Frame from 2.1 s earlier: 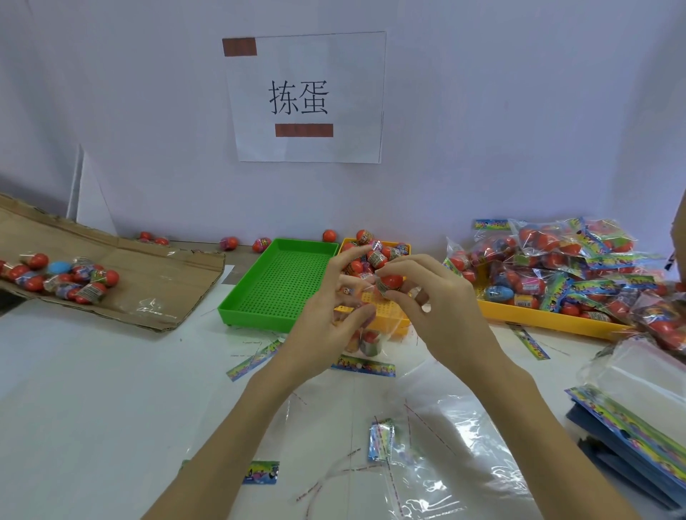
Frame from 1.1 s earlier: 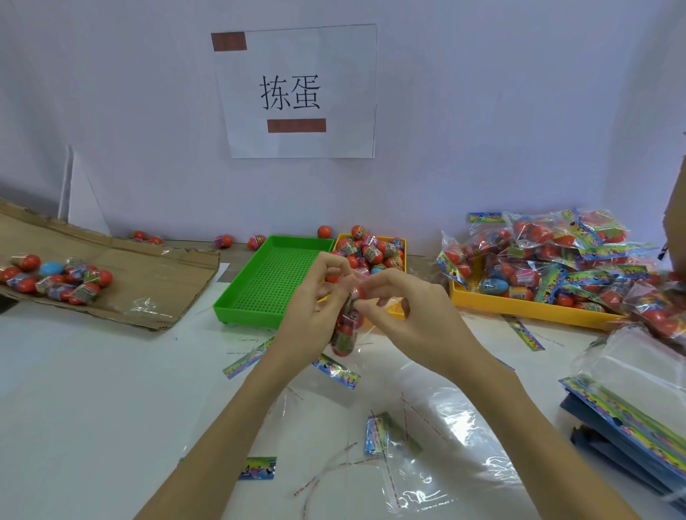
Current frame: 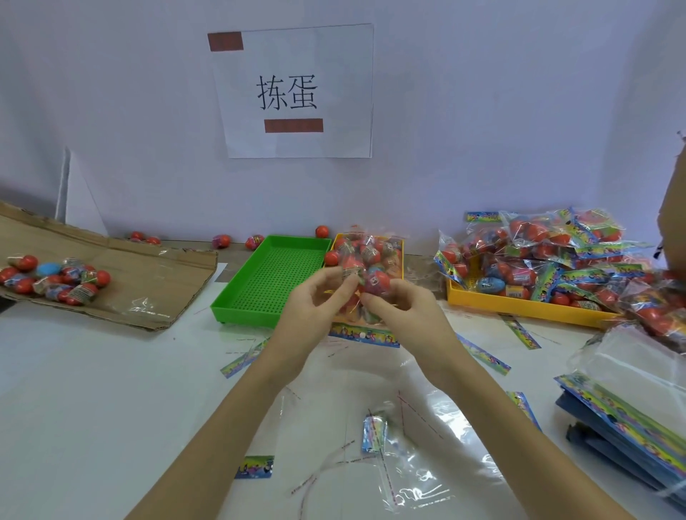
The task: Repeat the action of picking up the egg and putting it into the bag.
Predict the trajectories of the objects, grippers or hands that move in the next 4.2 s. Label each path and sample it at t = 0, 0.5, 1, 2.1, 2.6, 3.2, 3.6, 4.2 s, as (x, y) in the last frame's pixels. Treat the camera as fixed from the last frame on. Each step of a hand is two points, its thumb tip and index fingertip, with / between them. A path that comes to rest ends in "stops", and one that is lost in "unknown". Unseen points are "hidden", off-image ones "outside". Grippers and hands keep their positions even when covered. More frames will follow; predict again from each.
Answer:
clear toy egg bag with colorful header: (364, 295) (358, 305) (351, 308) (363, 332) (366, 334) (362, 329) (347, 321) (348, 323)
thin adhesive backing strip: hidden hidden hidden hidden hidden (393, 277) (428, 270) hidden
left hand: (355, 277)/(355, 268) (358, 288)/(362, 278) (341, 282)/(348, 279) (353, 289)/(372, 290) (360, 292)/(371, 285) (341, 289)/(358, 285) (317, 283)/(337, 283) (325, 281)/(341, 280)
right hand: (363, 291)/(360, 287) (359, 301)/(352, 300) (369, 288)/(357, 301) (369, 284)/(366, 275) (379, 281)/(374, 277) (420, 264)/(424, 267) (465, 264)/(468, 267) (416, 301)/(390, 306)

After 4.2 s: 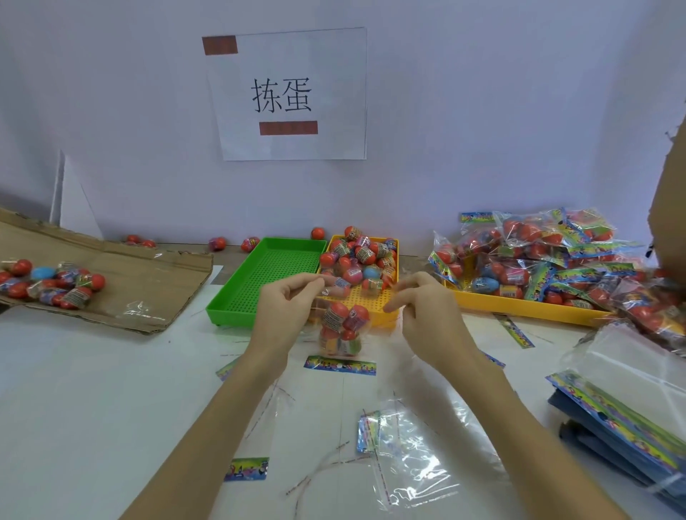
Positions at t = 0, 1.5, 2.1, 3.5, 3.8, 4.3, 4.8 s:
clear toy egg bag with colorful header: (343, 324) (374, 326) (368, 325) (376, 321) (367, 337) (356, 326) (370, 325)
left hand: (319, 282)/(335, 282) (341, 299)/(342, 292) (344, 298)/(344, 289) (342, 312)/(339, 302) (357, 301)/(354, 291) (341, 292)/(340, 296) (358, 296)/(358, 308)
right hand: (410, 301)/(385, 307) (402, 293)/(396, 286) (399, 297)/(394, 284) (392, 289)/(386, 282) (370, 301)/(373, 278) (382, 297)/(379, 300) (387, 281)/(383, 274)

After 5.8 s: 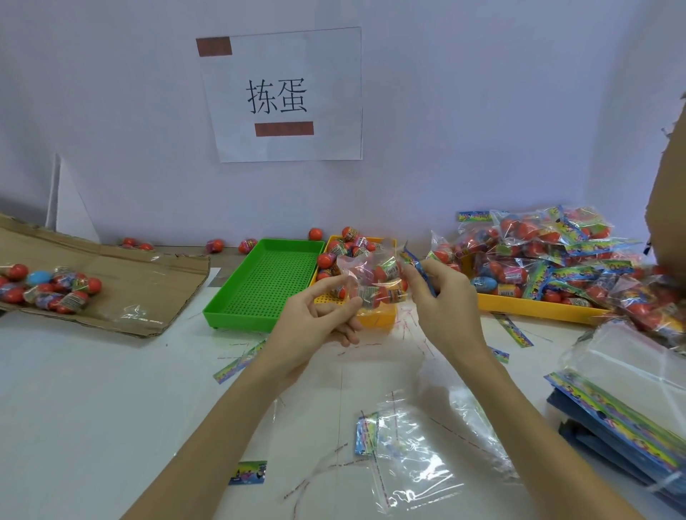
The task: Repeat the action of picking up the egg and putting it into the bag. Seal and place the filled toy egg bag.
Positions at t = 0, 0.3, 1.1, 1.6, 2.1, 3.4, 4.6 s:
clear toy egg bag with colorful header: (377, 279) (375, 274) (358, 267) (380, 275) (440, 238) (488, 217) (488, 217)
clear toy egg bag with colorful header: hidden hidden hidden hidden hidden (381, 316) (394, 279)
left hand: (361, 302)/(353, 275) (362, 295)/(352, 267) (340, 291)/(344, 248) (353, 287)/(338, 256) (362, 300)/(357, 281) (354, 292)/(364, 312) (372, 309)/(361, 297)
right hand: (404, 262)/(405, 286) (405, 259)/(403, 285) (399, 267)/(393, 282) (395, 273)/(382, 267) (451, 242)/(442, 247) (390, 305)/(381, 298) (421, 267)/(408, 263)

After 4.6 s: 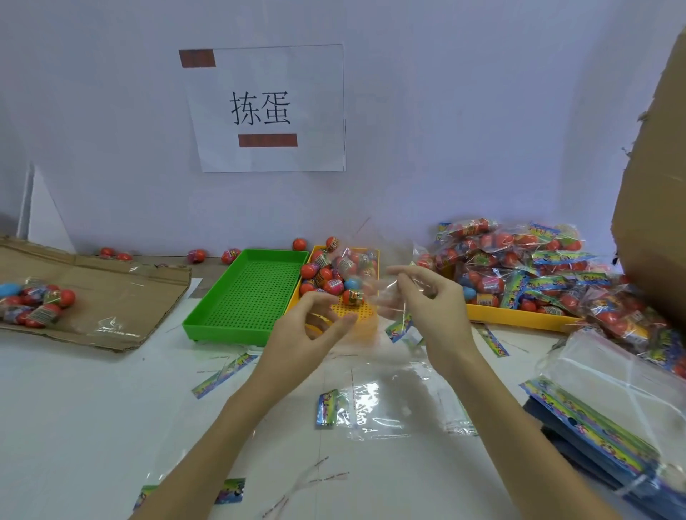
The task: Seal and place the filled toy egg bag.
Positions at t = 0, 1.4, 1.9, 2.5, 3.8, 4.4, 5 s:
clear toy egg bag with colorful header: (375, 289) (346, 336) (329, 339) (329, 340) (317, 346) (326, 329) (309, 316)
left hand: (354, 320)/(343, 308) (345, 306)/(351, 300) (349, 317)/(338, 322) (348, 315)/(337, 318) (368, 341)/(337, 297) (335, 326)/(326, 306) (321, 313)/(303, 292)
right hand: (402, 278)/(389, 274) (379, 302)/(357, 298) (369, 294)/(377, 277) (347, 304)/(352, 301) (328, 314)/(325, 328) (358, 286)/(341, 295) (354, 303)/(348, 303)

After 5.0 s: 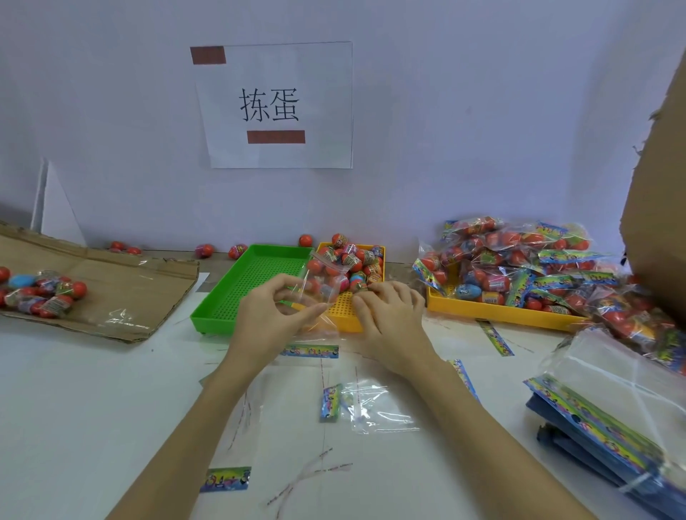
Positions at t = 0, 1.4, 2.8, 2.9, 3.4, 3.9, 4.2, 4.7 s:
clear toy egg bag with colorful header: (314, 311) (324, 326) (301, 313) (300, 311) (300, 310) (303, 311) (313, 311) (317, 313)
red toy egg with printed wrapper: (372, 292) (320, 309) hidden hidden hidden hidden hidden hidden
red toy egg with pink wrapper: hidden hidden hidden hidden (341, 282) (366, 284) (364, 257) (328, 274)
left hand: (326, 307)/(309, 287) (336, 321)/(339, 296) (312, 289)/(294, 278) (310, 289)/(292, 277) (315, 291)/(297, 281) (320, 294)/(306, 288) (331, 298)/(312, 283) (340, 303)/(320, 276)
right hand: (359, 299)/(353, 299) (329, 303)/(316, 316) (329, 280)/(325, 255) (311, 292)/(313, 257) (315, 294)/(322, 291) (363, 282)/(348, 269) (369, 259)/(365, 242) (329, 282)/(326, 264)

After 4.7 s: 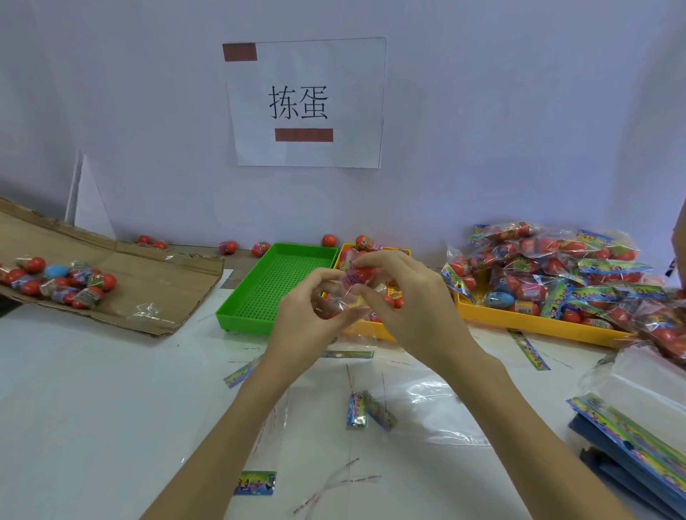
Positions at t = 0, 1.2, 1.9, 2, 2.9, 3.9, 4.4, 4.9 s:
clear toy egg bag with colorful header: (345, 316) (346, 327) (344, 317) (345, 322) (353, 331) (347, 328) (349, 330) (355, 325)
red toy egg with pink wrapper: (359, 277) (351, 336) (349, 325) (350, 331) (358, 344) (357, 339) (357, 342) (364, 339)
blue toy egg: (395, 317) (395, 317) (399, 309) (397, 292) (369, 267) (362, 283) (363, 280) (348, 303)
left hand: (370, 308)/(349, 278) (371, 298)/(350, 279) (353, 291)/(337, 277) (353, 287)/(340, 279) (355, 295)/(352, 274) (346, 287)/(339, 270) (339, 281)/(345, 268) (369, 313)/(358, 268)
right hand: (359, 285)/(357, 266) (378, 272)/(366, 272) (385, 303)/(381, 296) (393, 288)/(392, 273) (370, 276)/(367, 252) (361, 296)/(360, 269) (367, 293)/(364, 267) (365, 285)/(358, 286)

